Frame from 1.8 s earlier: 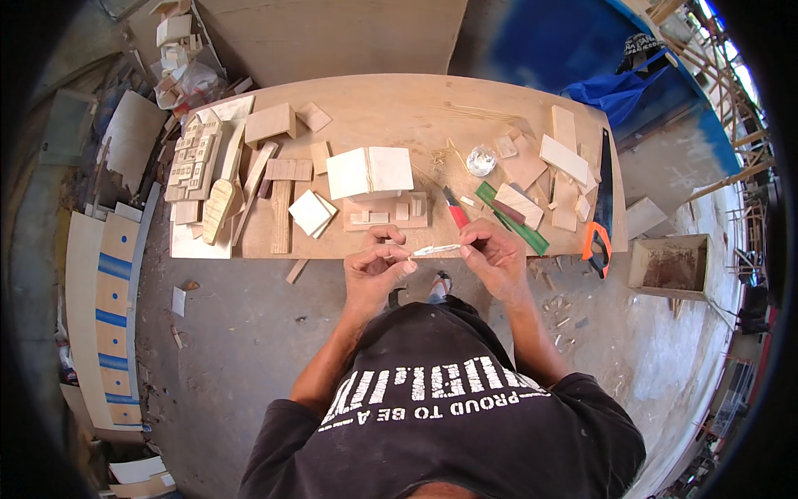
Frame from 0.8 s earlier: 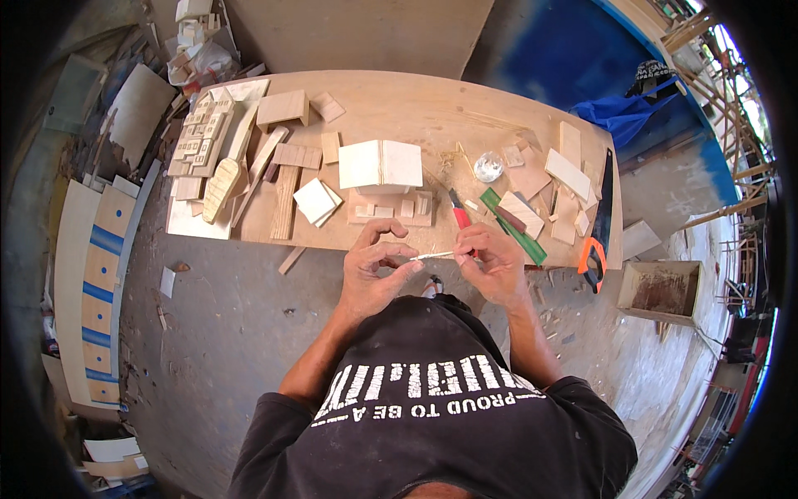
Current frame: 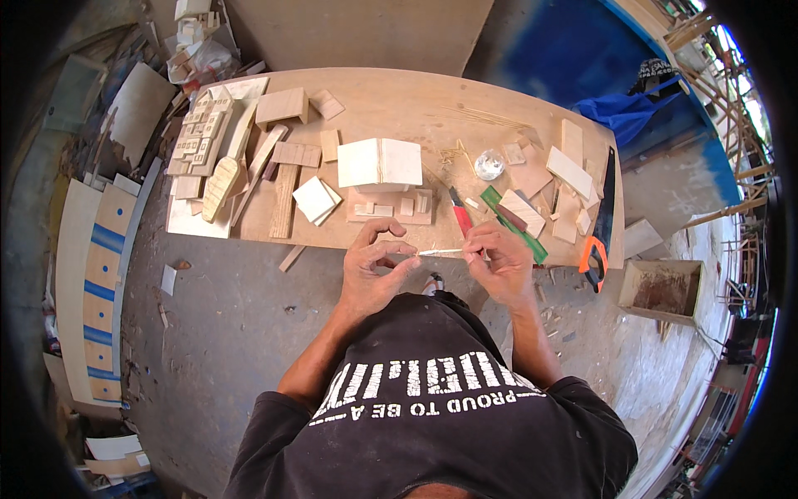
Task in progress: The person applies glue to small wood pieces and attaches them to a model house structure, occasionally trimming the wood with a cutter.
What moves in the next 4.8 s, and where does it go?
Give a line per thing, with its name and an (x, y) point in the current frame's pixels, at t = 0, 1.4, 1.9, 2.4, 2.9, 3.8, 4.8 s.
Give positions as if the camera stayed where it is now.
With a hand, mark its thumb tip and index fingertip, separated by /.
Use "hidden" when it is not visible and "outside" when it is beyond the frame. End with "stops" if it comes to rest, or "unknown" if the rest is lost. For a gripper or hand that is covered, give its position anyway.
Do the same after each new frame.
thin wooden glue applicator stick: (448, 251) (419, 261) (505, 171) hidden hidden hidden hidden
narrow flat wood strip: (434, 254) (411, 262) (404, 252) (416, 221) (408, 222) (405, 216) (387, 222)
left hand: (416, 264)/(416, 251) (398, 266)/(392, 254) (415, 263)/(412, 251) (401, 230)/(400, 224) (400, 214)/(405, 210) (400, 215)/(400, 211) (379, 235)/(378, 231)
right hand: (465, 255)/(466, 248) (438, 271)/(442, 265) (513, 180)/(514, 177) (434, 227)/(435, 218) (420, 229)/(414, 213) (417, 225)/(409, 211) (413, 226)/(413, 211)

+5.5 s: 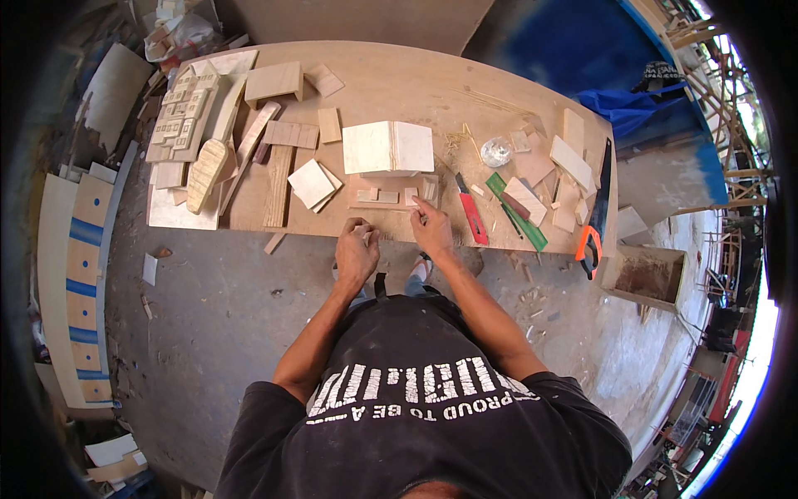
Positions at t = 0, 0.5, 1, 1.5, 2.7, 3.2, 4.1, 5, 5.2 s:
tiny wood piece: hidden hidden hidden hidden hidden hidden (405, 213) (418, 227) (413, 224)
left hand: (375, 233)/(372, 230) (366, 233)/(363, 230) (379, 227)/(377, 222) (375, 225)/(372, 222) (368, 228)/(367, 224) (363, 228)/(360, 223) (391, 223)/(391, 210) (407, 229)/(413, 223) (400, 226)/(408, 219)
right hand: (413, 211)/(414, 198) (416, 221)/(419, 200) (421, 201)/(420, 195) (420, 200)/(418, 198) (419, 201)/(420, 194) (418, 199)/(419, 195) (417, 214)/(413, 215) (425, 224)/(421, 227) (433, 224)/(424, 218)

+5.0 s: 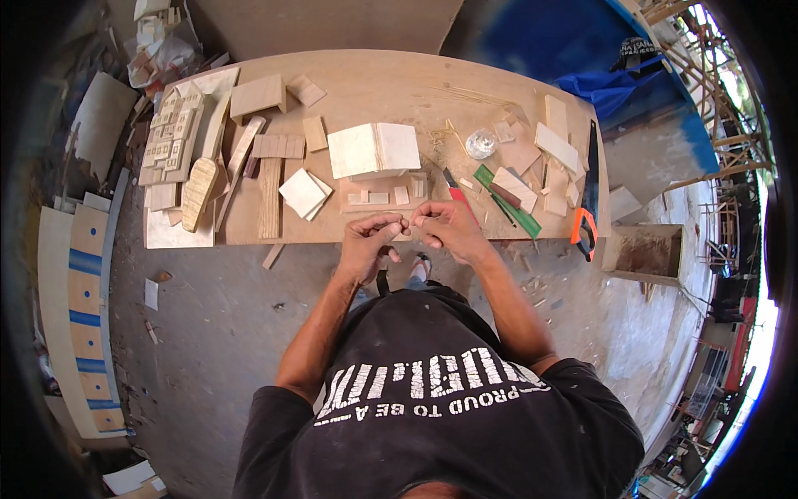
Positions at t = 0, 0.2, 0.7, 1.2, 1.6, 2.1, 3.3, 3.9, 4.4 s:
thin wooden glue applicator stick: hidden hidden (497, 147) (483, 142) (495, 151) (443, 211) (441, 217) (495, 146) hidden
left hand: (398, 228)/(404, 221) (391, 225)/(399, 218) (401, 229)/(404, 218) (395, 241)/(397, 233) (400, 222)/(405, 216) (412, 223)/(410, 214) (419, 227)/(418, 218) (409, 225)/(409, 219) (410, 228)/(408, 217)
right hand: (416, 220)/(412, 224) (423, 220)/(414, 215) (504, 155)/(504, 148) (487, 143)/(488, 141) (502, 157)/(500, 152) (459, 216)/(455, 205) (457, 216)/(452, 210) (501, 150)/(501, 144) (434, 222)/(426, 221)

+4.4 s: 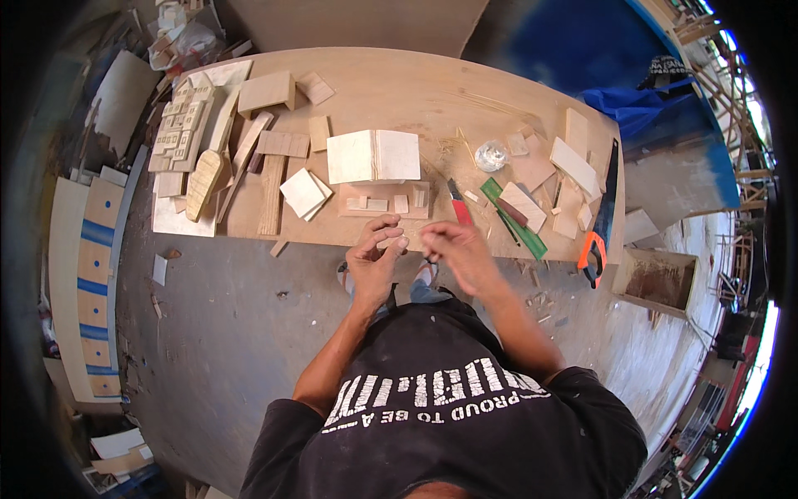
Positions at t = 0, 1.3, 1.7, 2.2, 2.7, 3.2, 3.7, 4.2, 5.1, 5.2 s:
tiny wood piece: (404, 238) (393, 237) (396, 213) (391, 223) (398, 226) (404, 212) (398, 225) (402, 210) (401, 200) (402, 200)
left hand: (404, 240)/(402, 229) (390, 240)/(392, 230) (388, 206)/(398, 210) (391, 214)/(397, 221) (398, 219)/(404, 226) (399, 202)/(406, 204) (395, 214)/(401, 217) (368, 217)/(376, 205) (381, 214)/(400, 201) (381, 214)/(401, 201)
right hand: (429, 237)/(422, 234) (406, 235)/(400, 235) (408, 221)/(410, 213) (404, 235)/(403, 226) (407, 239)/(407, 229) (411, 219)/(414, 212) (400, 230)/(406, 224) (407, 212)/(411, 209) stops

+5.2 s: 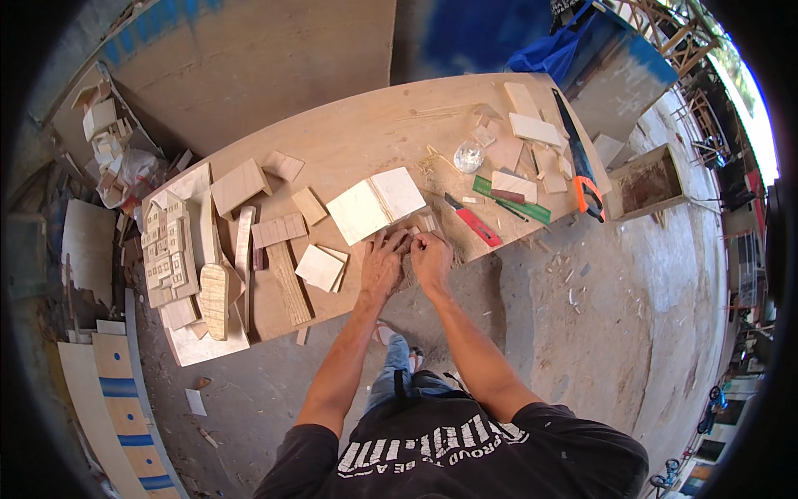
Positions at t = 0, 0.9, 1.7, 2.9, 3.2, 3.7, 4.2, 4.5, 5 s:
left hand: (398, 256)/(410, 235) (395, 256)/(408, 236) (396, 255)/(409, 233) (391, 259)/(400, 235) (380, 267)/(382, 250) (358, 328)/(355, 328) (376, 284)/(372, 279) (378, 286)/(376, 281) (442, 285)/(446, 284)
right hand: (417, 240)/(418, 238) (421, 242)/(419, 236) (423, 241)/(422, 236) (446, 251)/(446, 241) (438, 259)/(435, 244) (412, 245)/(408, 222) (433, 258)/(425, 234) (466, 279)/(460, 261) (450, 287)/(444, 281)

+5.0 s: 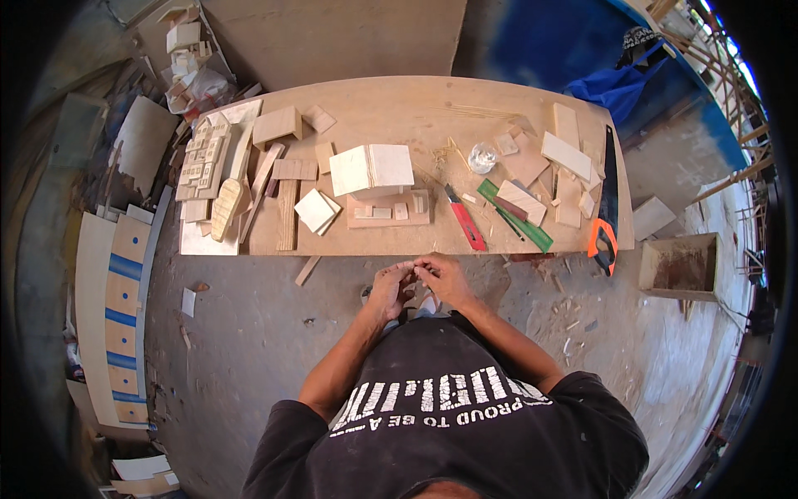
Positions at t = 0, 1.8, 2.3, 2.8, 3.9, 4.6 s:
thin wooden glue applicator stick: hidden (490, 162) (498, 162) (483, 192) (485, 191) (486, 159)
tiny wood piece: (413, 266) (452, 197) (456, 181) (465, 185) (466, 183) (446, 204)
left hand: (411, 264)/(415, 266) (447, 199)/(450, 197) (450, 183)/(454, 182) (459, 183)/(466, 183) (462, 183)/(466, 184) (446, 209)/(446, 206)
right hand: (419, 270)/(416, 263) (491, 163)/(494, 162) (505, 170)/(506, 166) (498, 204)/(499, 197) (497, 208)/(500, 202) (489, 167)/(488, 164)

